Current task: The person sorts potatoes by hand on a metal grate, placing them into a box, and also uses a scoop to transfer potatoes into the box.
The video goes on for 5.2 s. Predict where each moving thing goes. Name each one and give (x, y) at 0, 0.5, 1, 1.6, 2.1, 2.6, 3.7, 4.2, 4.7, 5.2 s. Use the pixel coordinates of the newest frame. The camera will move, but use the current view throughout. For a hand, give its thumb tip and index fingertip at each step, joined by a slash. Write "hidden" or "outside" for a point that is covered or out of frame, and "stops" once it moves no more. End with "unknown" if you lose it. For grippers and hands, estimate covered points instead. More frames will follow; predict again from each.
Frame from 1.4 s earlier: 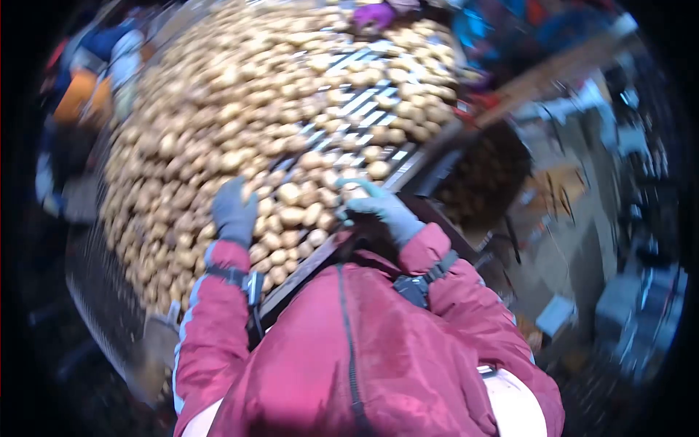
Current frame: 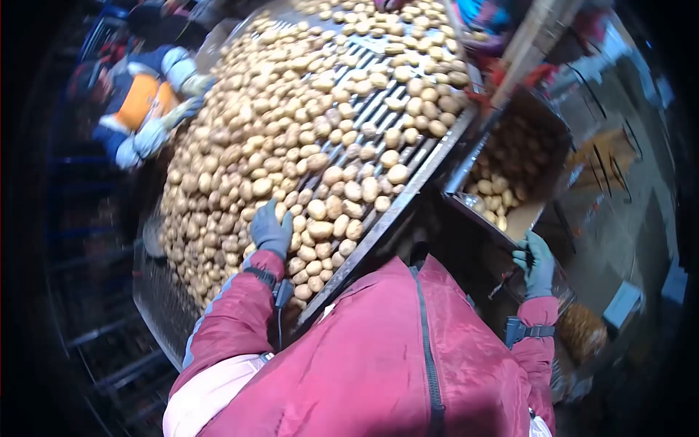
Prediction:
small round tan potato: (281, 211) (318, 200) (382, 200) hidden hidden (390, 155) hidden hidden hidden hidden
small oval potato: hidden (362, 152) (362, 152) (360, 133) (351, 151) (373, 144) hidden hidden hidden hidden
oval yellow potato: hidden hidden hidden (315, 225) (318, 237) (311, 233) (306, 230) (307, 217) (307, 203) (308, 188)
round yellow potato: hidden hidden hidden hidden hidden hidden (394, 176) (339, 169) (370, 215) (373, 182)
left hand: (288, 215)/(273, 201) (326, 210)/(311, 193) (339, 199)/(325, 186) (313, 210)/(313, 203) (309, 224)/(313, 219) (311, 221)/(314, 214) (302, 216)/(309, 210) (313, 221)/(302, 204) (332, 210)/(326, 196) (319, 187)/(307, 174)
right hand: (530, 241)/(526, 234) (350, 196)/(344, 206) (368, 183)/(362, 190) (356, 137)/(350, 119) (354, 158)/(350, 152) (369, 131)/(362, 141) (529, 235)/(527, 226) (346, 186)/(343, 177) (356, 213)/(347, 205) (332, 183)/(328, 182)

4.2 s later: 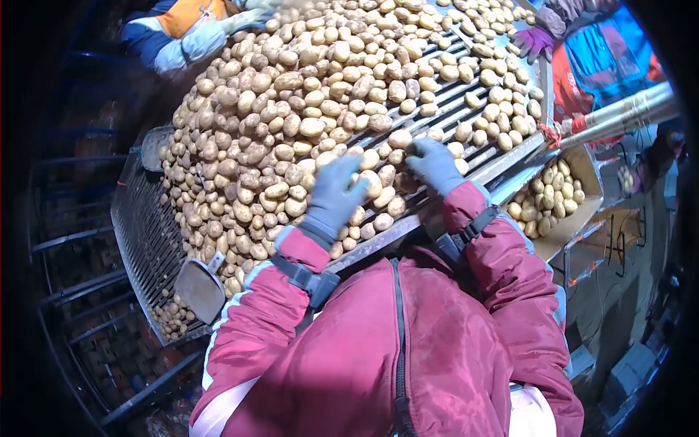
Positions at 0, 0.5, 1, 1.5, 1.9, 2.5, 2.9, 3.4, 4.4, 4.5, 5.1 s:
oval yellow potato: (355, 177) (364, 163) (374, 148) (328, 192) (331, 201) (331, 198) (328, 193) (324, 188) (325, 181) (320, 181) (381, 199)
round yellow potato: (400, 140) (414, 197) (427, 165) (438, 136) (447, 113) (458, 126) (467, 137) (477, 151) (528, 323) (536, 328) hidden
large tan potato: (370, 184) (370, 184) (370, 184) (370, 184) (370, 184) (370, 184) (370, 184) (370, 184) (370, 184) (370, 184) (397, 195)
left hand: (366, 183)/(360, 162) (389, 179)/(385, 163) (388, 151)/(374, 132) (323, 179)/(335, 177) (330, 190)/(344, 193) (330, 187)/(345, 190) (325, 178)/(342, 180) (327, 175)/(338, 171) (328, 166)/(338, 158) (325, 173)/(331, 164) (383, 188)/(389, 172)
right hand: (410, 160)/(408, 150) (408, 191)/(399, 179) (395, 152)/(387, 148) (407, 110)/(410, 99) (440, 98)/(436, 95) (430, 86)/(421, 79) (392, 102)/(391, 88) (480, 126)/(464, 122) (538, 316)/(533, 311) (544, 317)/(540, 316) (451, 199)/(427, 197)

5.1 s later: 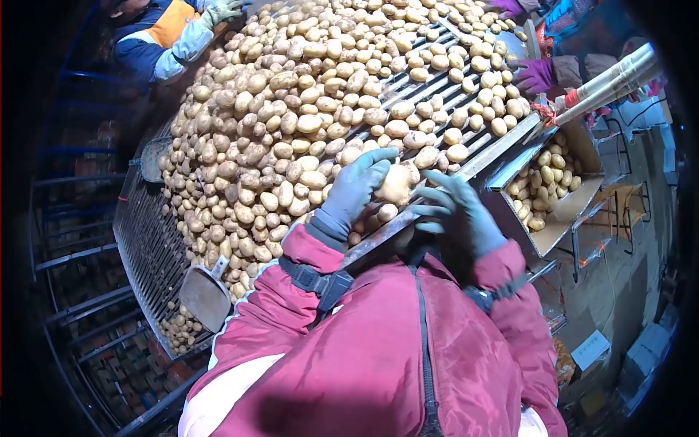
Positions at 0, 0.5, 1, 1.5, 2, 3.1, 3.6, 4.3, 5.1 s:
oval yellow potato: (383, 186) (419, 188) (428, 216) (547, 220) hidden hidden hidden hidden hidden
large tan potato: (399, 184) (349, 153) (401, 193) (551, 200) hidden hidden hidden hidden hidden
smooth golden potato: hidden hidden hidden hidden hidden (444, 108) (433, 106) (449, 120) (443, 145)
left hand: (385, 174)/(389, 158) (342, 148)/(352, 135) (392, 196)/(394, 173) (349, 187)/(350, 172) (282, 209)/(259, 193) (357, 156)/(341, 131) (286, 86)/(264, 75) (395, 116)/(385, 94) (342, 86)/(329, 73)
right hand: (454, 179)/(429, 181) (412, 165)/(398, 172) (416, 185)/(398, 182) (565, 204)/(554, 200) (346, 229)/(333, 219) (459, 100)/(451, 103) (433, 93)/(420, 96) (434, 102)/(422, 103) (423, 120)/(409, 125)

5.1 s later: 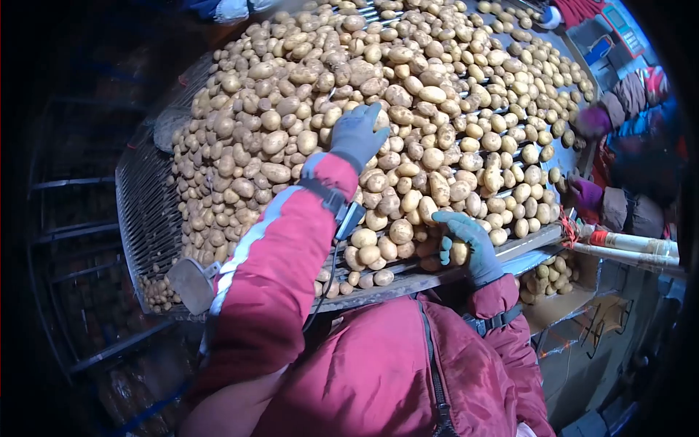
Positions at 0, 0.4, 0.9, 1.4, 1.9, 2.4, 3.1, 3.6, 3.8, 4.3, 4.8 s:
pale oval potato: (379, 119) (445, 225) hidden hidden hidden hidden hidden hidden hidden hidden hidden
oblong yellow potato: hidden hidden (428, 210) (418, 233) (437, 254) hidden hidden hidden hidden hidden hidden
plump beige potato: hidden hidden hidden (283, 138) (413, 236) hidden hidden hidden hidden hidden hidden
left hand: (385, 132)/(375, 111) (434, 222)/(430, 195) (327, 153)/(320, 135) (288, 145)/(282, 128) (378, 209)/(372, 192) (395, 188)/(383, 168) (299, 219)/(289, 202) (307, 244)/(294, 220) (267, 235)/(245, 216) (328, 267)/(325, 245) (301, 214)/(292, 199)
right hand: (451, 223)/(436, 217) (462, 217)/(439, 216) (568, 273)/(564, 262) (414, 208)/(400, 211) (424, 220)/(407, 221) (532, 247)/(528, 234) (385, 240)/(379, 238) (342, 201)/(339, 191) (346, 213)/(344, 205) (362, 232)/(359, 225) (390, 249)/(384, 241)

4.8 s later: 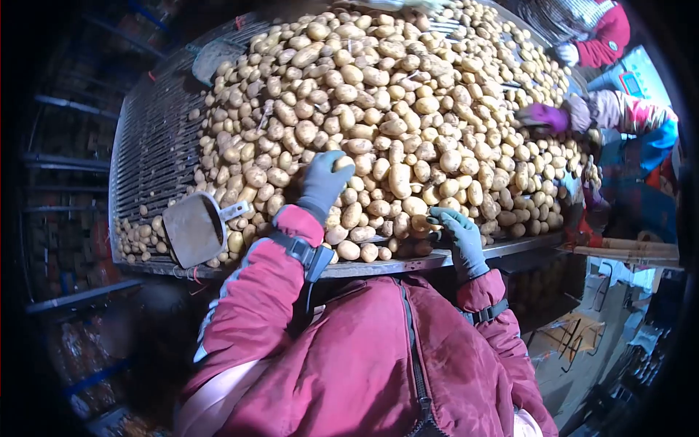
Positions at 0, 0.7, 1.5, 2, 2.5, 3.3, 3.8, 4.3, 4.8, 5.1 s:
large oblong potato: (415, 208) (457, 225) (487, 243) (471, 245) (419, 242) (465, 266) (493, 280) (499, 266) (495, 277) (495, 306)
large pale potato: (343, 166) (406, 176) (492, 230) (475, 230) (420, 225) (448, 269) (505, 282) (515, 272) (512, 284) (507, 311)
left hand: (348, 174)/(342, 158) (408, 182)/(406, 163) (412, 197)/(406, 184) (396, 195)/(389, 192) (292, 310)/(288, 303) (463, 290)/(475, 250) (465, 237)/(474, 203) (414, 189)/(420, 159) (417, 186)/(423, 155) (415, 183)/(422, 155)
right hand: (447, 215)/(438, 210) (469, 203)/(446, 204) (501, 209)/(481, 223) (485, 208)/(466, 222) (431, 205)/(402, 215) (452, 251)/(432, 247) (519, 267)/(496, 264) (530, 269)/(514, 253) (530, 283)/(500, 258) (521, 309)/(500, 288)

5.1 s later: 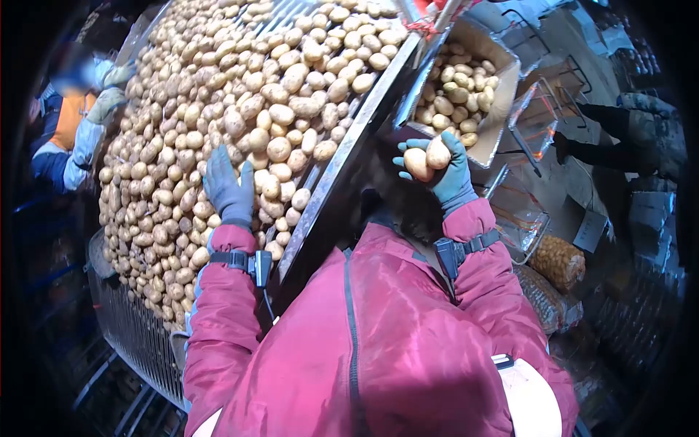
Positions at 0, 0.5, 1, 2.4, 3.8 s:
large oblong potato: (418, 164) (473, 156) (434, 141) (250, 211) (245, 224)
large pale potato: (438, 153) (493, 150) (453, 131) (226, 214) (224, 227)
left hand: (247, 166)/(223, 148) (249, 163)/(222, 142) (248, 170)/(223, 151) (211, 215)/(237, 190) (220, 221)/(241, 207)
right hand: (445, 136)/(408, 143) (508, 136)/(472, 133) (468, 109)/(424, 117) unknown

